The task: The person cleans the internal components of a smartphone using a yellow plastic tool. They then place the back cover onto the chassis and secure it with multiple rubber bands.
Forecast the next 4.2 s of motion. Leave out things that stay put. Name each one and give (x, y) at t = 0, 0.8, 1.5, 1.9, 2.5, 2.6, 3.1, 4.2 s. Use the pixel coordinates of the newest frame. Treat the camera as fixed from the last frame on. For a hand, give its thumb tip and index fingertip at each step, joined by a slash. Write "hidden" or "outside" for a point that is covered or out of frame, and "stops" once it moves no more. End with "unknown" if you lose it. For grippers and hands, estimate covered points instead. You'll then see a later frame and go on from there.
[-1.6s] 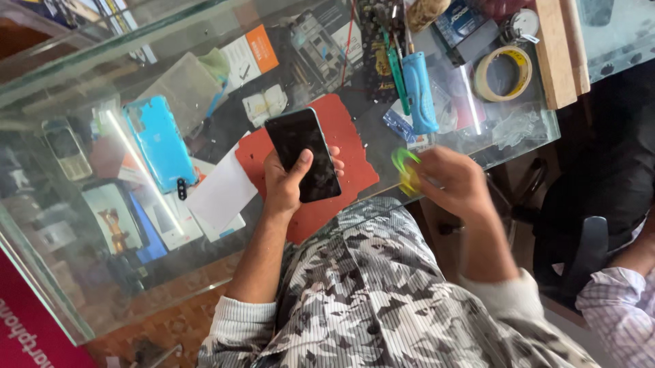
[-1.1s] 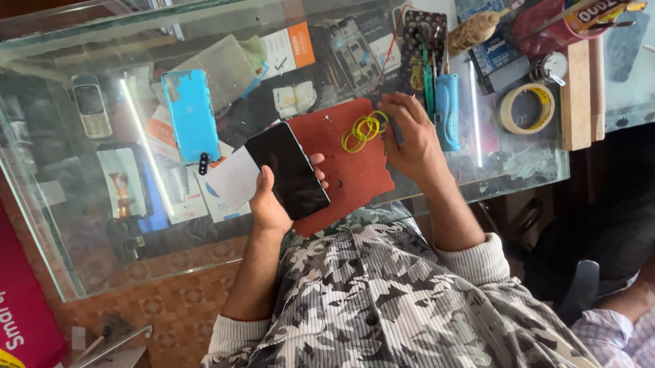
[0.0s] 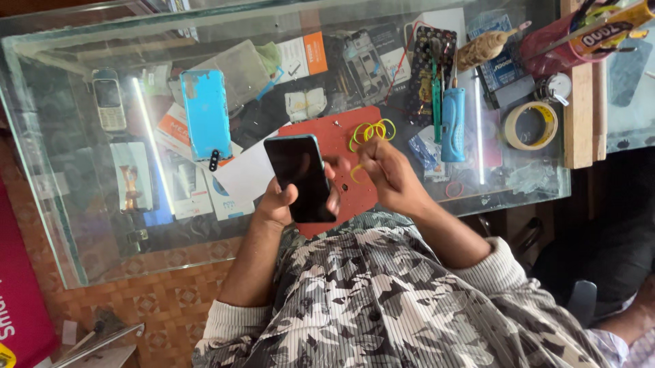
black-screen smartphone: (301, 178) (306, 189) (353, 196) (361, 194) (340, 187) (353, 192) (345, 191) (317, 171)
yellow-green rubber band: (358, 172) (373, 177) (382, 182) (353, 192) (367, 165) (384, 171) (352, 172) (319, 139)
left hand: (293, 190)/(329, 171) (293, 185)/(328, 184) (355, 205)/(360, 188) (355, 204)/(351, 186) (325, 170)/(329, 190) (342, 180)/(339, 200) (349, 170)/(358, 189) (279, 135)/(337, 142)
right hand: (364, 162)/(366, 165) (447, 167)/(431, 156) (367, 195)/(366, 182) (360, 215)/(368, 178) (405, 139)/(407, 100) (375, 187)/(375, 142) (370, 184)/(375, 165) (388, 149)/(388, 142)

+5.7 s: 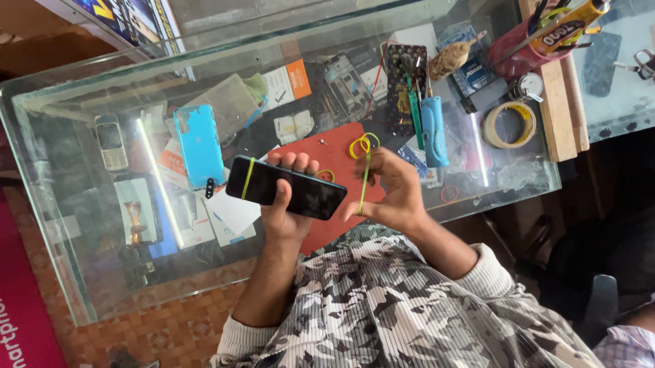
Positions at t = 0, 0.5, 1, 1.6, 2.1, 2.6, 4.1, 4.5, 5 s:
black-screen smartphone: (287, 188) (332, 191) (358, 198) (314, 192) (337, 207) (326, 203) (267, 195) (309, 202) (344, 200)
yellow-green rubber band: (248, 178) (287, 204) (310, 215) (335, 227) (321, 240) (321, 240) (279, 227) (309, 231) (312, 228)
green rubber band: (364, 184) (387, 172) (359, 188) (359, 155) (342, 196) (330, 178) (263, 177) (309, 186) (329, 183)
green rubber band: (325, 177) (325, 177) (325, 177) (325, 177) (325, 177) hidden (336, 191) (390, 178) (360, 181)
left hand: (286, 186)/(281, 157) (305, 220)/(296, 186) (354, 211)/(352, 185) (279, 177)/(320, 168) (336, 191)/(345, 213) (294, 171)/(345, 181) (244, 203)/(290, 183) (314, 209)/(330, 189) (330, 211)/(334, 192)
right hand: (344, 210)/(351, 171) (375, 184)/(372, 177) (365, 209)/(361, 185) (433, 138)/(427, 111) (359, 198)/(359, 175) (359, 177)/(364, 170) (400, 178)/(395, 193) (408, 177)/(400, 165) (364, 200)/(351, 190)

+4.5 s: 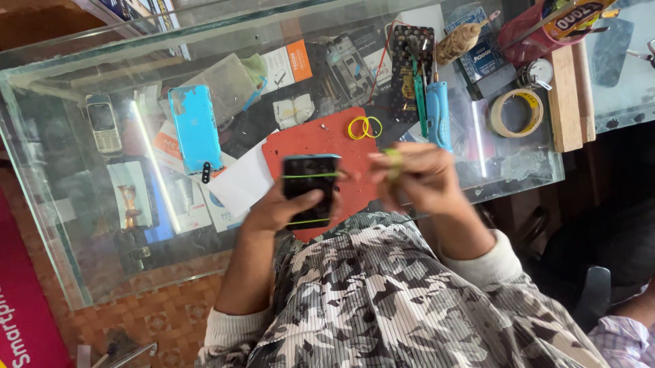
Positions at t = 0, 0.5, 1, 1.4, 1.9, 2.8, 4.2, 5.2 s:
black-screen smartphone: (309, 191) (346, 190) (344, 172) (300, 168) (354, 199) (335, 180) (364, 198) (362, 201)
yellow-green rubber band: (309, 221) (312, 218) (315, 215) (317, 213) (319, 218) (323, 225) hidden hidden
green rubber band: (310, 175) (331, 172) (351, 169) (292, 139) (311, 143) (340, 151) hidden (400, 202)
green rubber band: (393, 169) (362, 171) (344, 187) (350, 154) (355, 202) (337, 173) hidden (363, 198)
left hand: (315, 198)/(331, 178) (330, 201)/(335, 182) (337, 193)/(341, 181) (284, 163)/(324, 163) (360, 208)/(347, 228) (304, 161)/(352, 177) (354, 195)/(350, 218) (341, 219)/(336, 204)
right hand: (412, 168)/(404, 155) (366, 191)/(353, 180) (363, 184)/(384, 168) (491, 142)/(485, 105) (358, 227)/(349, 186) (366, 180)/(372, 174) (375, 191)/(392, 190) (377, 210)/(389, 190)

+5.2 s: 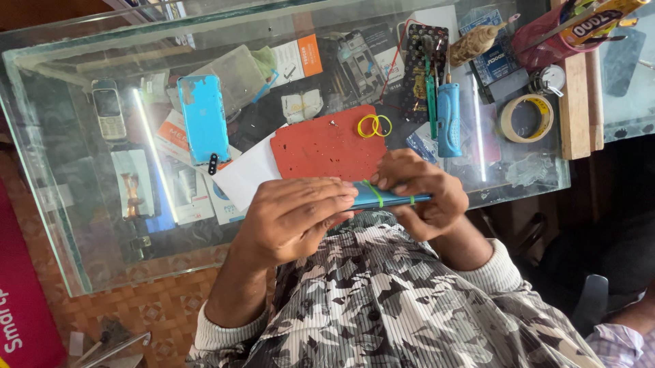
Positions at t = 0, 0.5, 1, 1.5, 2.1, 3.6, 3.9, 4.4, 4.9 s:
black-screen smartphone: (374, 197) (369, 197) (351, 179) (344, 177) (283, 177) (347, 191) (352, 189) (353, 185) (291, 166)
yellow-green rubber band: hidden hidden (304, 190) (304, 178) (264, 155) hidden hidden hidden (290, 124)
green rubber band: (411, 200) (401, 183) (393, 169) (386, 171) (307, 204) hidden hidden hidden (293, 213)
green rubber band: (376, 194) (377, 189) (368, 175) (364, 174) (295, 192) hidden hidden hidden (292, 191)
yellow-green rubber band: (382, 126) (382, 126) (382, 126) (382, 126) (382, 125) (355, 177) (367, 169) (345, 171) (348, 162)
left hand: (351, 215)/(347, 199) (350, 216)/(354, 207) (333, 165)/(330, 155) (328, 161)/(324, 132) (290, 166)/(302, 150) (329, 192)/(355, 197) (340, 207)/(342, 183) (365, 203)/(345, 198) (259, 150)/(314, 161)
right hand: (388, 208)/(401, 188) (378, 212)/(394, 197) (380, 208)/(395, 131) (376, 174)/(378, 139) (387, 139)/(389, 132) (364, 204)/(356, 179) (372, 188)/(359, 178) (362, 205)/(347, 176) (492, 155)/(479, 171)

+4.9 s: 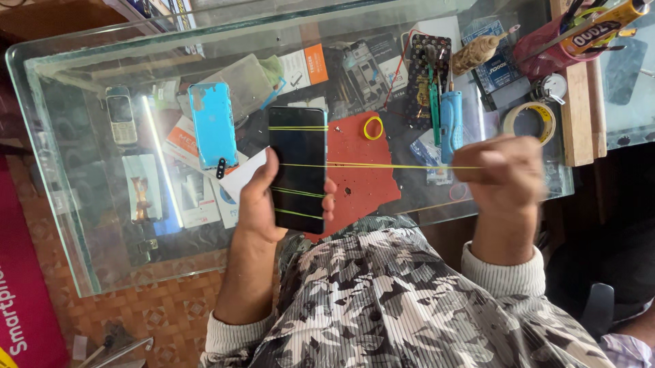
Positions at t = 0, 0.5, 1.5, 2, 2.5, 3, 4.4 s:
black-screen smartphone: (298, 169) (326, 177) (370, 202) (366, 204) (356, 192) (363, 193) (292, 168)
yellow-green rubber band: (298, 128) (321, 146) (391, 197) (393, 187) (369, 156) (370, 156) (280, 142)
green rubber band: (299, 214) (338, 220) (340, 229) (341, 232) (339, 234) (354, 234) (312, 200)
green rubber band: (298, 192) (335, 203) (364, 209) (352, 220) (347, 213) (357, 214) (304, 188)
yellow-green rubber band: (353, 166) (377, 161) hidden hidden (359, 183) (364, 188) (294, 164)
left hand: (268, 152)/(320, 164) (300, 171)/(351, 169) (358, 222)/(351, 224) (347, 192)/(361, 205) (328, 168)/(382, 187) (331, 177)/(388, 185) (237, 173)/(318, 144)
right hand: (494, 162)/(481, 177) (452, 134)/(477, 97) (379, 218)/(365, 201) (371, 212)/(360, 196) (387, 198)/(386, 136) (394, 192)/(387, 136) (391, 137)/(388, 124)

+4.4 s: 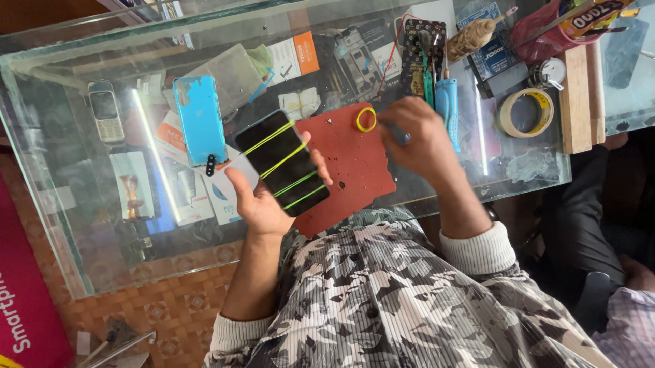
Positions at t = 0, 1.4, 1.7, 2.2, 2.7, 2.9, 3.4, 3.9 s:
black-screen smartphone: (283, 164) (301, 157) (307, 168) (308, 169) (305, 167) (289, 150) (318, 151) (335, 150)
yellow-green rubber band: (268, 138) (288, 130) (301, 141) (303, 142) (300, 140) (283, 124) (316, 129) (334, 150)
green rubber band: (304, 196) (318, 186) (319, 201) (320, 203) (316, 200) (303, 184) (326, 181) hidden
green rubber band: (296, 184) (312, 171) (316, 186) (316, 189) (313, 186) (298, 170) (325, 169) hidden
yellow-green rubber band: (283, 160) (301, 152) (312, 162) (312, 166) (309, 162) (294, 146) (320, 151) hidden
yellow rubber band: (366, 120) (323, 130) (337, 151) (348, 158) (347, 158) (355, 140) (387, 131) (348, 128)
yellow rubber band: (366, 120) (370, 127) (368, 131) (363, 139) stops
left hand: (226, 171)/(308, 138) (293, 154)/(328, 141) (285, 174)/(339, 162) (280, 175)/(340, 171) (276, 170)/(332, 154) (260, 157)/(313, 146) (309, 163)/(338, 132) (344, 160)/(334, 141)
right hand: (384, 128)/(381, 114) (380, 127)/(382, 126) (357, 146)/(354, 145) (364, 146)/(350, 160) (365, 143)/(353, 162) (439, 136)/(418, 162) (388, 143)/(385, 120) (346, 190)/(338, 120)

